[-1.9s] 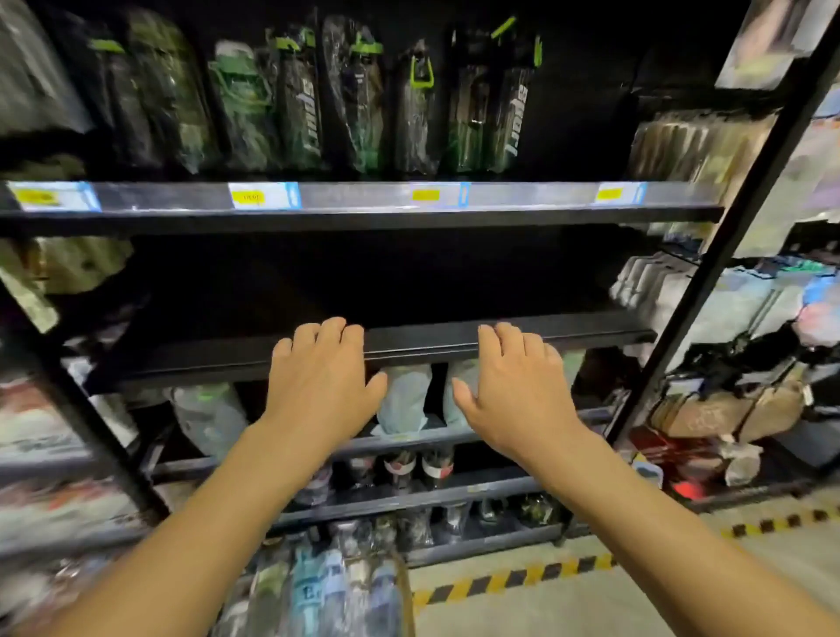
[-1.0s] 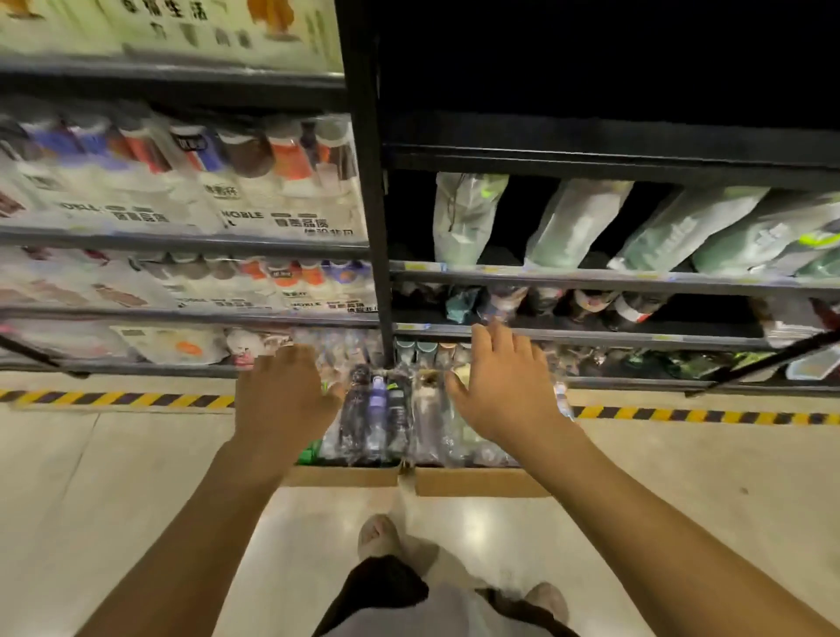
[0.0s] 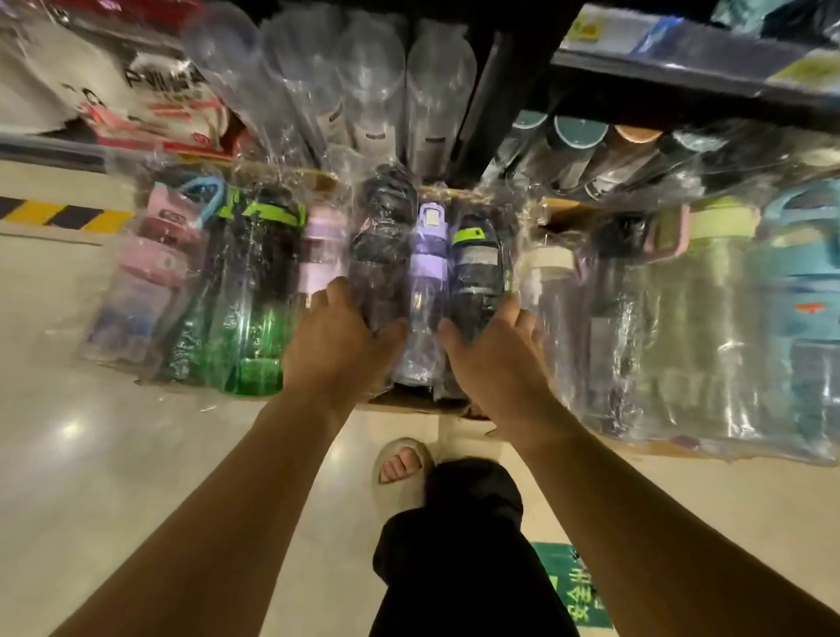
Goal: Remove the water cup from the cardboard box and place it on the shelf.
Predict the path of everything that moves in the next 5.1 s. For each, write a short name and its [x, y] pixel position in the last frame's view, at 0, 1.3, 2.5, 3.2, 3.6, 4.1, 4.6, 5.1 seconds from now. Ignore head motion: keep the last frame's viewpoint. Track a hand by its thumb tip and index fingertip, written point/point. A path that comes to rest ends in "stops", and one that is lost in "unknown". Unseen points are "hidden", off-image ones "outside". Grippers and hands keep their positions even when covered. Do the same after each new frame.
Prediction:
smoky bottle with black lid in plastic bag: [381, 269] [383, 300] hidden hidden hidden hidden hidden hidden
left hand: [403, 317]/[355, 295] [407, 342]/[378, 315] unknown
right hand: [442, 316]/[508, 292] [426, 323]/[503, 308] unknown

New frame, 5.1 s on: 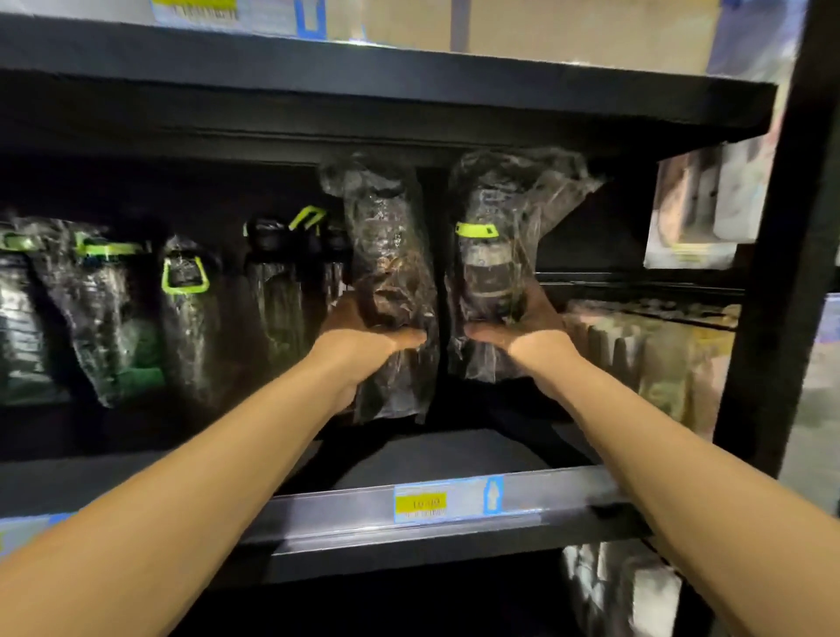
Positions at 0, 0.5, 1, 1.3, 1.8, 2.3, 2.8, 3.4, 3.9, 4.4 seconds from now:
smoky bottle with black lid in plastic bag: [388, 292] [416, 287] [415, 296] [411, 296] [413, 301] [413, 301] [413, 301] hidden hidden hidden
smoky bottle with lime latch in plastic bag: [487, 282] [479, 293] [479, 300] [480, 300] [480, 302] [480, 302] [480, 302] hidden hidden hidden
left hand: [428, 333]/[371, 304] [445, 322]/[401, 299] [440, 333]/[391, 312] [437, 328]/[377, 309] [395, 364]/[356, 329] outside/[111, 536] unknown
right hand: [462, 332]/[495, 281] [456, 337]/[483, 301] [460, 344]/[479, 315] [460, 330]/[512, 308] [462, 359]/[498, 334] outside/[359, 542] unknown

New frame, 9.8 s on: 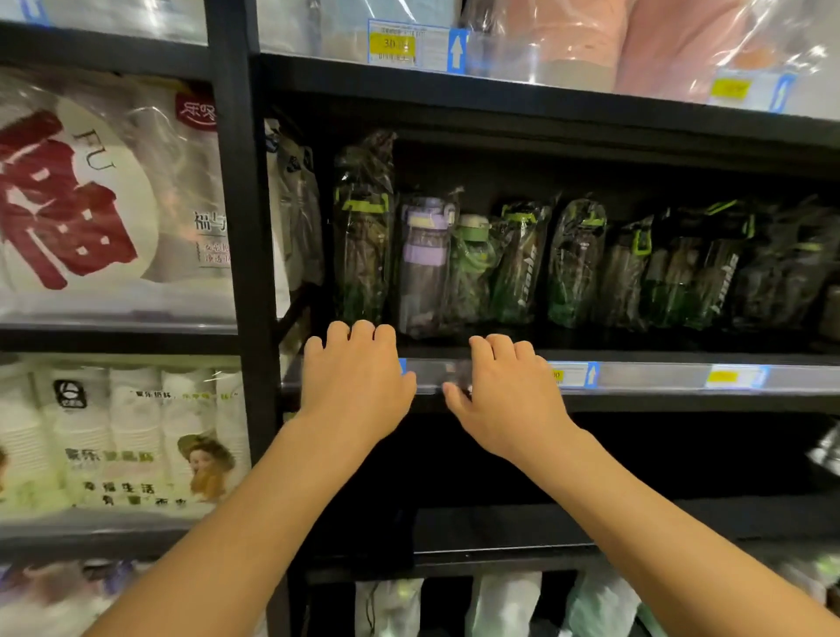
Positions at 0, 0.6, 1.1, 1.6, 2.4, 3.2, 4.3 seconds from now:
left hand: [414, 367]/[385, 348] outside outside outside outside outside outside
right hand: [443, 383]/[475, 345] outside outside outside outside outside outside

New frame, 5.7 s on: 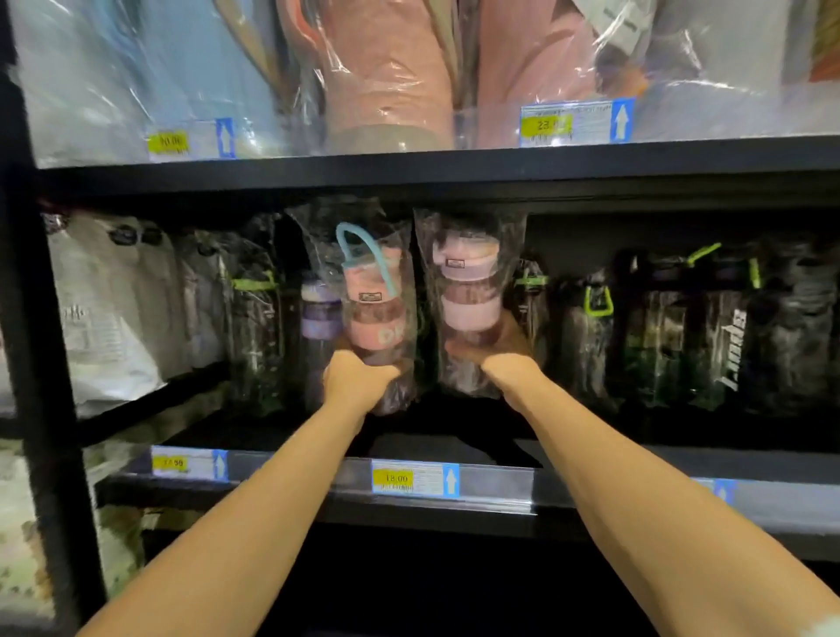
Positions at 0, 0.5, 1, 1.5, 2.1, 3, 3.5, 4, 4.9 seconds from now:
pink bottle with blue loop in plastic bag: [378, 331] [387, 340] stops
pink bottle with lilac band in plastic bag: [469, 315] [449, 340] [454, 340] [446, 340] stops
left hand: [404, 364]/[362, 350] [416, 366]/[374, 344] [419, 367]/[387, 349] [387, 368]/[364, 364] [270, 534]/[257, 475] outside outside outside outside
right hand: [447, 342]/[476, 314] [434, 374]/[440, 351] [431, 370]/[450, 351] [445, 371]/[481, 375] [340, 549]/[409, 474] outside outside outside outside

